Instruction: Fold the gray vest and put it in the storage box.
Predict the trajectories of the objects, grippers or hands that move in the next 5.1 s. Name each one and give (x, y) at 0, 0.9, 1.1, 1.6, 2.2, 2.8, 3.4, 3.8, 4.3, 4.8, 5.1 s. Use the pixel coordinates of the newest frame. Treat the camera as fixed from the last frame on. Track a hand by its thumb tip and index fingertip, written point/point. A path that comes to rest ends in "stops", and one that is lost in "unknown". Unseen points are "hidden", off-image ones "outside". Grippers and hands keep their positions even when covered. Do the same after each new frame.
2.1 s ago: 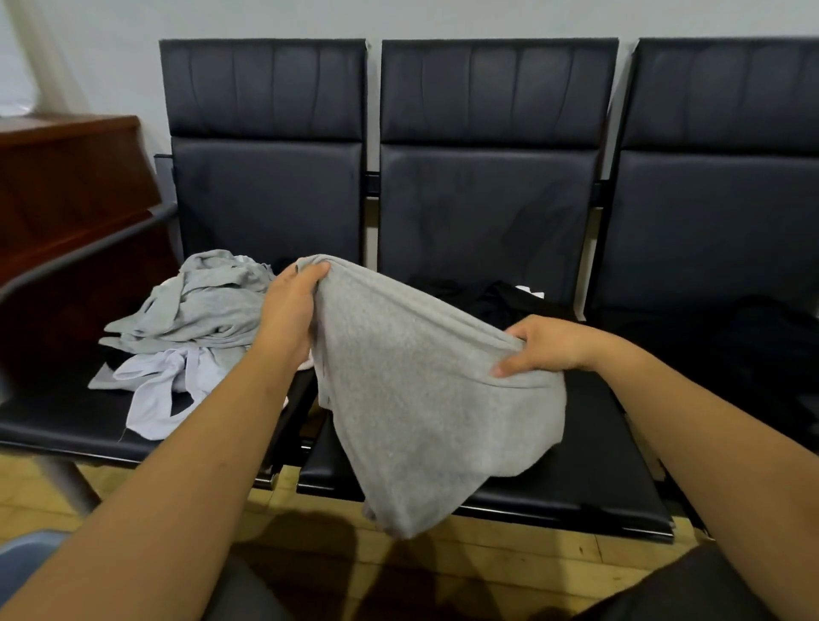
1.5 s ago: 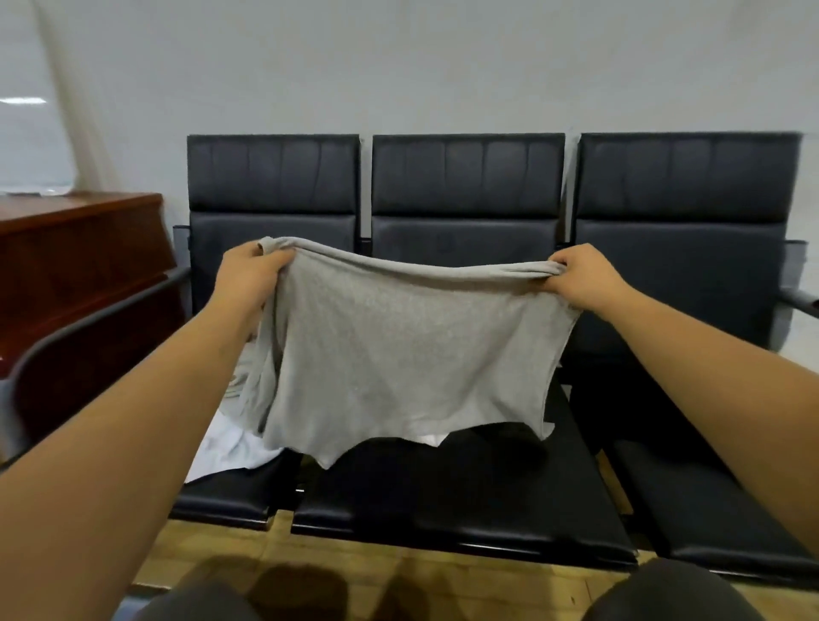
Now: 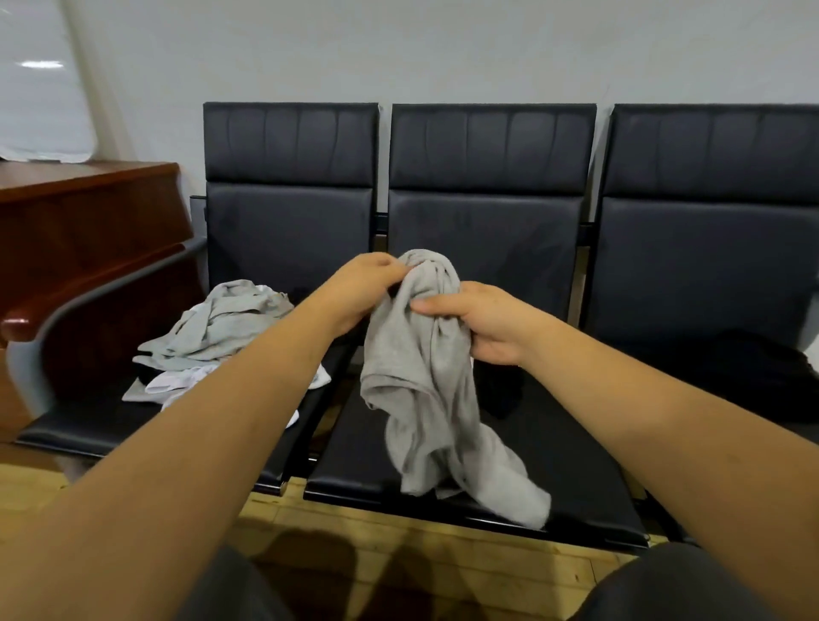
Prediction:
gray vest: (429, 384) (451, 398) (437, 402) (442, 341) (450, 347) (447, 331) (458, 222) (452, 328) (445, 377) (446, 439) (443, 434)
left hand: (416, 268)/(418, 282) (359, 335)/(380, 335) (332, 304)/(359, 309) (327, 247)/(334, 242) (329, 257)/(351, 255) (336, 208)/(336, 204) (357, 124)/(353, 121) (345, 297)/(342, 285) (332, 373)/(329, 380) (330, 421)/(334, 416) (339, 384)/(344, 391)
right hand: (413, 309)/(404, 303) (496, 292)/(498, 297) (512, 318)/(506, 324) (573, 258)/(565, 257) (575, 253)/(570, 257) (590, 218)/(594, 220) (606, 132)/(606, 132) (590, 320)/(588, 322) (578, 380)/(573, 383) (575, 414)/(572, 420) (571, 393)/(568, 398)

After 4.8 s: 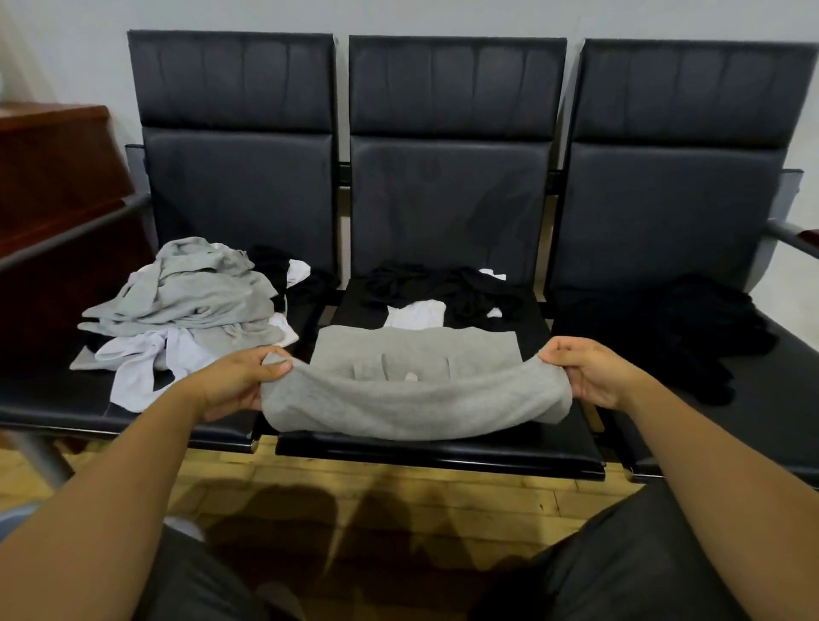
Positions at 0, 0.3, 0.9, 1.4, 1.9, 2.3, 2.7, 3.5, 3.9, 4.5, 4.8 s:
gray vest: (416, 387) (414, 382) (423, 363) (418, 362) (414, 358) (405, 359) (455, 389) (455, 379) (463, 345) (431, 321) (348, 342)
left hand: (294, 374)/(301, 371) (305, 339)/(311, 346) (332, 321)/(327, 327) (330, 321)/(318, 321) (330, 340)/(328, 342) (363, 298)/(363, 302) (479, 334)/(481, 338) (432, 357)/(419, 366) (451, 316)/(465, 313) (392, 298)/(398, 296) (313, 289)/(315, 279)
right hand: (540, 356)/(538, 362) (537, 337)/(534, 342) (517, 325)/(521, 330) (507, 330)/(515, 317) (419, 379)/(435, 350) (406, 384)/(407, 366) (492, 330)/(469, 347) (502, 357)/(507, 362) (486, 331)/(471, 341) (450, 285)/(454, 285) (384, 307)/(377, 298)

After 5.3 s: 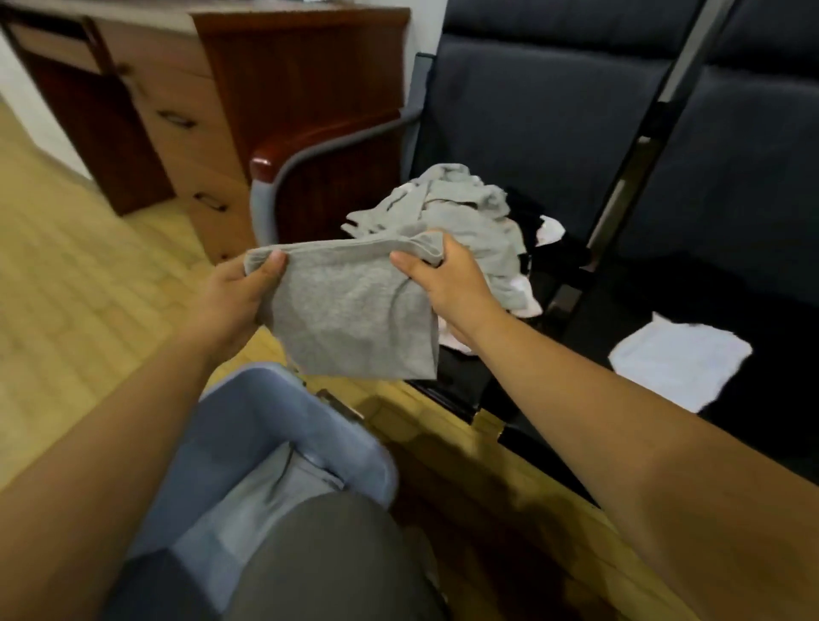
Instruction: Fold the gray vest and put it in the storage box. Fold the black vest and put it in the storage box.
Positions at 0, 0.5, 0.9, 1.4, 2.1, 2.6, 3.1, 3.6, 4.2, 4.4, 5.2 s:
gray vest: (352, 310) (241, 471) (255, 494) (238, 502) hidden hidden hidden hidden hidden hidden hidden
black vest: (761, 333) (761, 333) (761, 333) (761, 333) (761, 333) (761, 333) (700, 439) (685, 409) (775, 411) (804, 412) (742, 430)
white vest: (678, 361) (678, 361) (678, 361) (678, 361) (678, 361) (696, 364) (687, 411) (674, 398) outside stops
left hand: (279, 251)/(299, 254) (184, 449)/(207, 445) (207, 493)/(214, 508) (220, 391)/(229, 396) (531, 302)/(534, 310) (643, 342)/(617, 353) (627, 381)/(637, 349) (664, 373)/(663, 355) outside/(812, 322) outside outside
right hand: (392, 254)/(403, 246) (270, 408)/(273, 400) (273, 439)/(278, 426) (269, 349)/(260, 355) (607, 310)/(607, 311) (695, 373)/(700, 383) (755, 425)/(763, 405) (781, 418)/(810, 436) outside outside outside

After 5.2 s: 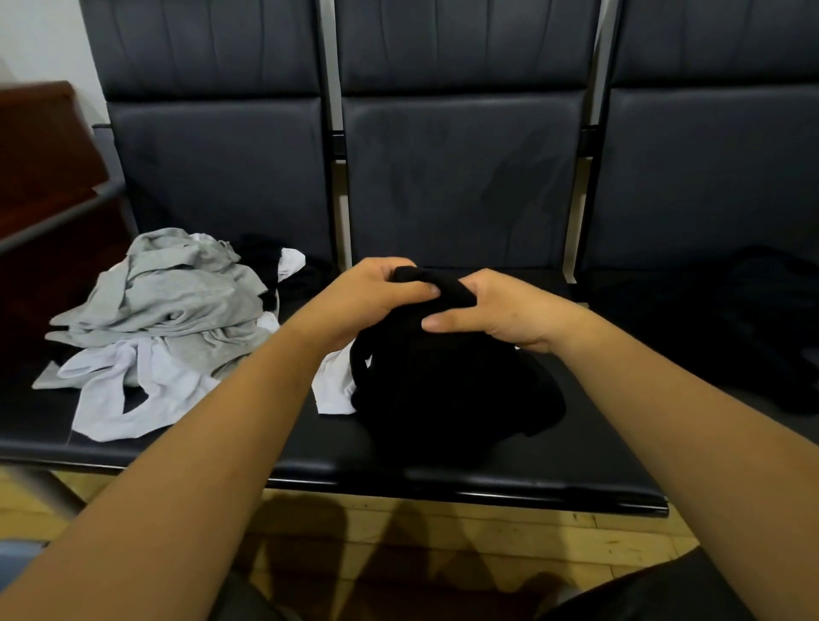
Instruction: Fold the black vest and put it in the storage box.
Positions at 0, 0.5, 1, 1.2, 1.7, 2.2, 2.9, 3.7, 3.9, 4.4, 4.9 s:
black vest: (442, 371) (432, 357) (449, 365) (456, 365) (463, 364) (446, 352) (454, 261) (422, 318) (419, 312) (423, 308) (442, 284)
left hand: (441, 292)/(433, 296) (383, 265)/(383, 281) (386, 279)/(420, 339) (398, 294)/(424, 357) (437, 314)/(443, 324) (323, 252)/(342, 259) (293, 66)/(297, 86) (257, 77)/(279, 90) (239, 94)/(263, 107) (240, 125)/(254, 144) (236, 82)/(251, 69)
right hand: (429, 324)/(420, 316) (453, 294)/(441, 296) (447, 265)/(437, 275) (459, 252)/(447, 263) (468, 253)/(448, 261) (539, 248)/(534, 253) (699, 101)/(665, 107) (586, 248)/(593, 244) (628, 199)/(624, 207) (686, 187)/(653, 195) (714, 80)/(676, 105)

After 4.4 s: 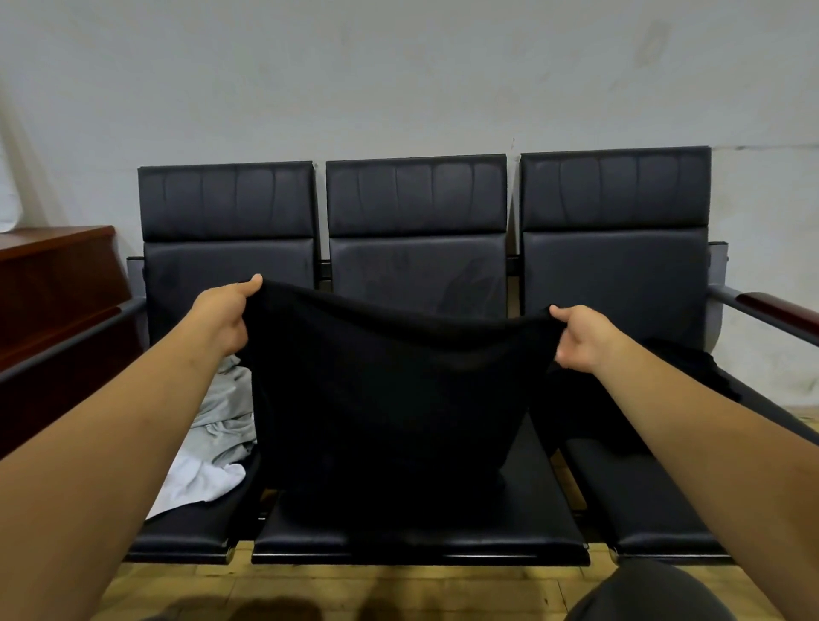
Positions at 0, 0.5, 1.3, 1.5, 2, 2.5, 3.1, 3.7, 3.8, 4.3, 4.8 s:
black vest: (390, 397) (404, 376) (410, 285) (410, 278) (421, 412) (414, 411) (412, 429) (413, 426) (413, 427) (415, 424) (410, 398)
left hand: (265, 280)/(271, 288) (266, 257)/(276, 249) (289, 193)/(291, 192) (285, 209)/(285, 207) (286, 420)/(294, 415) (276, 401)/(289, 395) (283, 394)/(293, 393) (331, 396)/(327, 388) (335, 396)/(325, 385) (328, 388)/(319, 371) (322, 363)/(310, 343)
right hand: (548, 310)/(534, 313) (544, 255)/(533, 264) (536, 181)/(536, 181) (553, 195)/(548, 200) (549, 398)/(547, 398) (554, 391)/(555, 398) (525, 373)/(522, 378) (489, 381)/(492, 381) (486, 383)/(497, 380) (474, 389)/(485, 387) (485, 349)/(481, 347)

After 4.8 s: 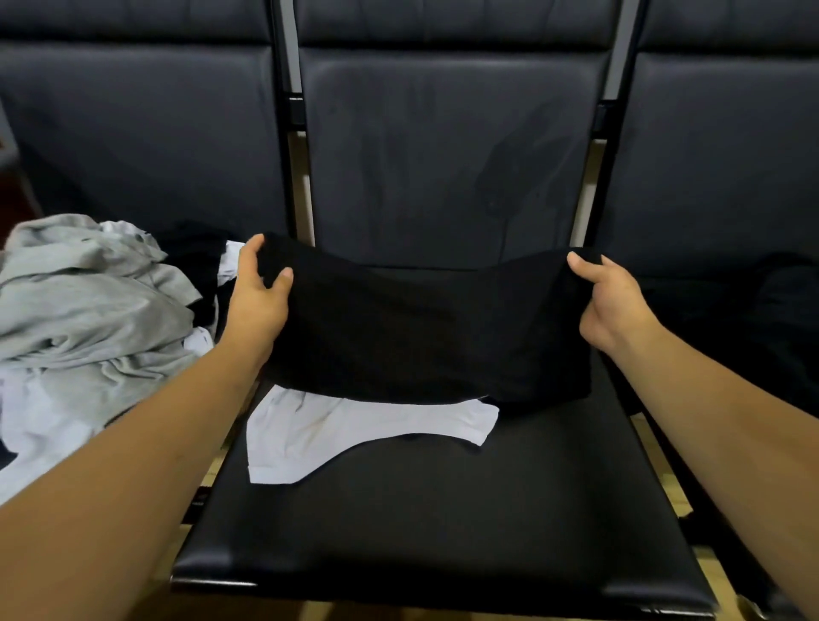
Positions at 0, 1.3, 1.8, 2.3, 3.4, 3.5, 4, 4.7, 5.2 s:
black vest: (429, 333) (429, 469) (428, 454) (398, 459) (456, 519) (459, 516) (455, 504) (459, 482) (507, 471)
white vest: (352, 424) (352, 424) (352, 424) (352, 424) (352, 424) (352, 424) (413, 377) (385, 390) (385, 390)
left hand: (287, 269)/(265, 233) (286, 372)/(283, 374) (275, 389)/(251, 378) (292, 437)/(252, 440) (473, 422)/(468, 412) (469, 440)/(463, 429) (430, 412)/(414, 430) (436, 433)/(412, 407) (466, 522)/(475, 452)
right hand: (561, 260)/(553, 255) (582, 381)/(592, 385) (588, 386)/(606, 369) (390, 488)/(399, 432) (518, 383)/(473, 421) (501, 387)/(462, 425) (456, 420)/(429, 421) (477, 480)/(476, 447) (540, 462)/(559, 437)

